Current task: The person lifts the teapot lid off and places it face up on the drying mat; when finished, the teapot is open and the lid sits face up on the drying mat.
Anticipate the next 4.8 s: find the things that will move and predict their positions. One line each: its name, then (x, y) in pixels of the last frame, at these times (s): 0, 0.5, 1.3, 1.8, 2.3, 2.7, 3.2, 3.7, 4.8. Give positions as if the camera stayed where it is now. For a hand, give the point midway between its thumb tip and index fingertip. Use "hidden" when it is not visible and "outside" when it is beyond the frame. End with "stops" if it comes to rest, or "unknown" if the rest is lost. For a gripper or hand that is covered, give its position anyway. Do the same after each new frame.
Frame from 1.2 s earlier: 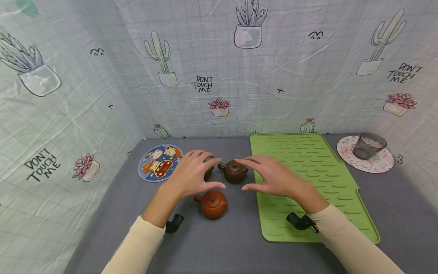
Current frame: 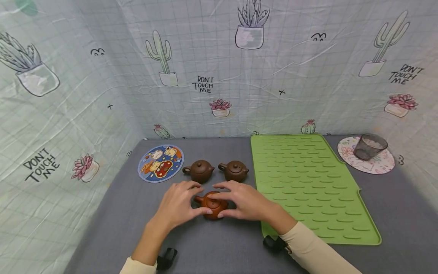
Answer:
red-orange clay teapot lid: (214, 202) (214, 202) (213, 201) (213, 201) (215, 199) (215, 197) (217, 194) (219, 189) (226, 187)
right hand: (211, 208) (211, 210) (211, 211) (211, 210) (215, 203) (216, 201) (217, 195) (219, 196) (226, 197)

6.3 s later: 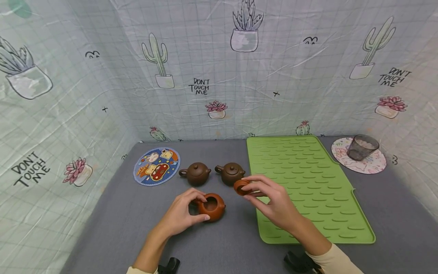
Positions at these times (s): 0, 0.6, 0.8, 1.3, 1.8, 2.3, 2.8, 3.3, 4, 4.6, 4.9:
red-orange clay teapot lid: (242, 187) (252, 186) (256, 184) (263, 185) (265, 193) (268, 199) stops
right hand: (242, 196) (251, 195) (256, 193) (264, 195) (265, 201) (266, 206) (268, 205) (266, 207) (266, 204) stops

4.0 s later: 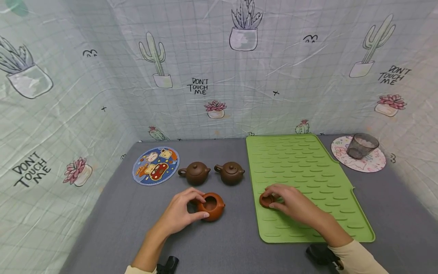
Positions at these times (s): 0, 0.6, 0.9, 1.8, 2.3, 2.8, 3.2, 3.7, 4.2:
left hand: (206, 210) (205, 210) (206, 210) (206, 209) (206, 209) (205, 209) (208, 203) (219, 181) (223, 175)
right hand: (265, 203) (266, 202) (266, 202) (267, 202) (267, 203) (267, 199) (265, 193) (250, 178) (236, 176)

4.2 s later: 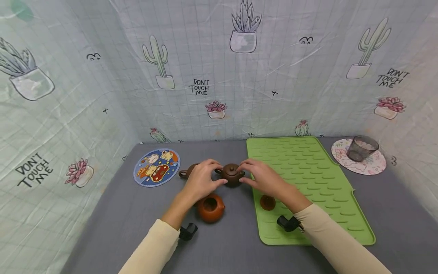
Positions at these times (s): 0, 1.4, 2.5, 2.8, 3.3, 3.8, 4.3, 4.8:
dark brown clay teapot lid: (231, 170) (231, 169) (231, 169) (233, 167) (235, 165) (235, 161) stops
right hand: (236, 177) (230, 178) (229, 175) (230, 173) (232, 170) (233, 163) (234, 158) (234, 162)

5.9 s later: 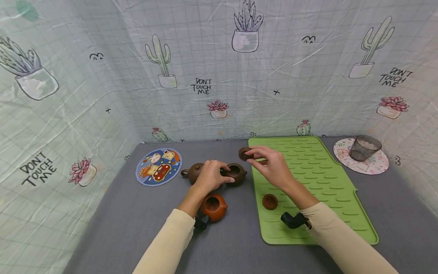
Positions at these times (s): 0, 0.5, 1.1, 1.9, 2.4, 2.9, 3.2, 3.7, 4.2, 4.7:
dark brown clay teapot lid: (246, 154) (253, 154) (257, 157) (261, 165) (263, 173) (264, 179) stops
right hand: (245, 158) (253, 159) (257, 162) (260, 170) (263, 177) (264, 182) stops

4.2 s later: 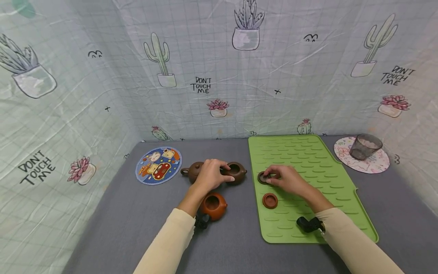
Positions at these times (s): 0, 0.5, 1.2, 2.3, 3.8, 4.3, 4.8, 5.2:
left hand: (231, 175) (231, 175) (231, 173) (208, 169) (189, 174) stops
right hand: (265, 179) (265, 180) (266, 175) (234, 164) (199, 174) stops

